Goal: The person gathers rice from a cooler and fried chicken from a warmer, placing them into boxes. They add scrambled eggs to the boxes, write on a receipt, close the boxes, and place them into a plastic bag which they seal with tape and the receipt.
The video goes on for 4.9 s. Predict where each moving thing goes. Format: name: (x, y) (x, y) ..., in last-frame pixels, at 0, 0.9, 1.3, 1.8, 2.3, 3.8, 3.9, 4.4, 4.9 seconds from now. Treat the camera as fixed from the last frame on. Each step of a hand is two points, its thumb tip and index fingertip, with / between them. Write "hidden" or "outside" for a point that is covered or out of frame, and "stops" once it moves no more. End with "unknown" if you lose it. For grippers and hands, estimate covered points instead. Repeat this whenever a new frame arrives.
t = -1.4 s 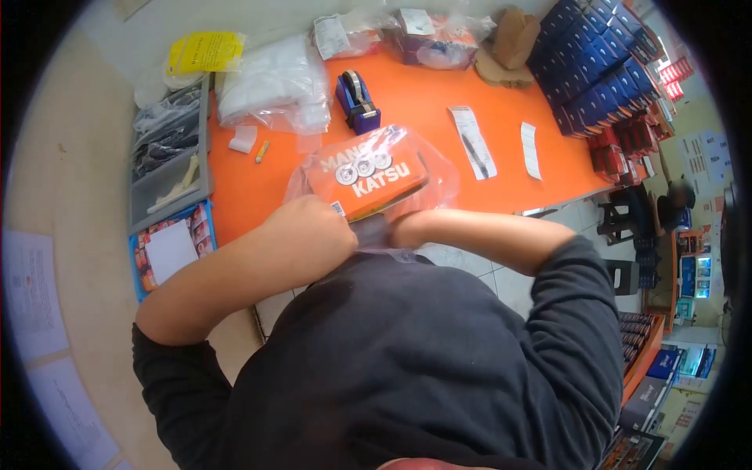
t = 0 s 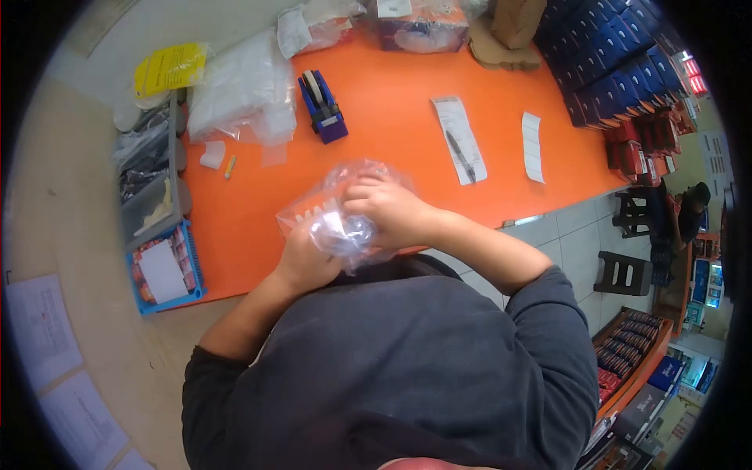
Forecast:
orange food box in clear plastic bag: (343, 214) (362, 213) (389, 233) (272, 174) (255, 226) (399, 219) stops
left hand: (345, 254)/(345, 225) (347, 255)/(371, 222) (392, 277)/(391, 266) (358, 192)/(357, 175) (244, 217)/(236, 219) (404, 238)/(405, 222) (405, 235)/(405, 219) (388, 225)/(386, 214) (391, 226)/(389, 222)
right hand: (369, 246)/(343, 211) (343, 260)/(334, 257) (299, 214)/(301, 214) (388, 181)/(374, 166) (289, 209)/(298, 208) (426, 250)/(421, 246) (431, 247)/(423, 250) (405, 230)/(400, 210) (408, 231)/(406, 203)

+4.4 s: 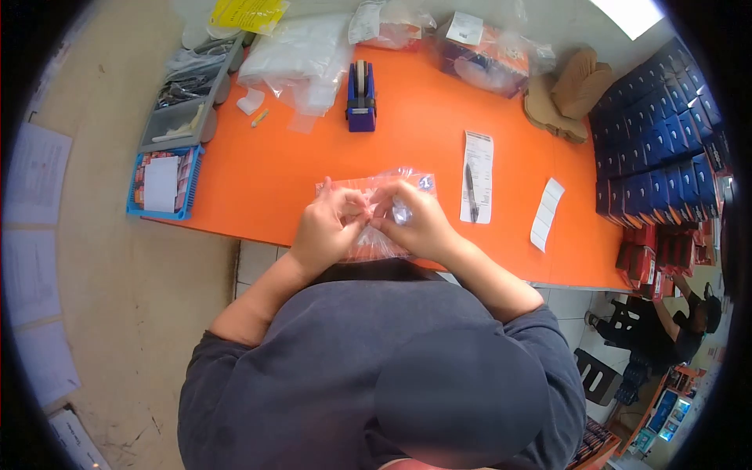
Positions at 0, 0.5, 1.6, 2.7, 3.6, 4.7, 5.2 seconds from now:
printed order receipt: (477, 176) (477, 176) (474, 146) (292, 128) (344, 223) (343, 230) (343, 230)
left hand: (363, 214)/(364, 203) (365, 217)/(364, 211) (372, 134)/(372, 117) (292, 120)/(295, 105) (350, 258)/(341, 219) (376, 110)/(385, 115) (301, 166)/(307, 145)
right hand: (376, 225)/(378, 203) (378, 226)/(386, 199) (472, 128)/(481, 127) (371, 132)/(372, 135) (340, 192)/(356, 192) (397, 158)/(396, 162) (389, 178)/(403, 175)

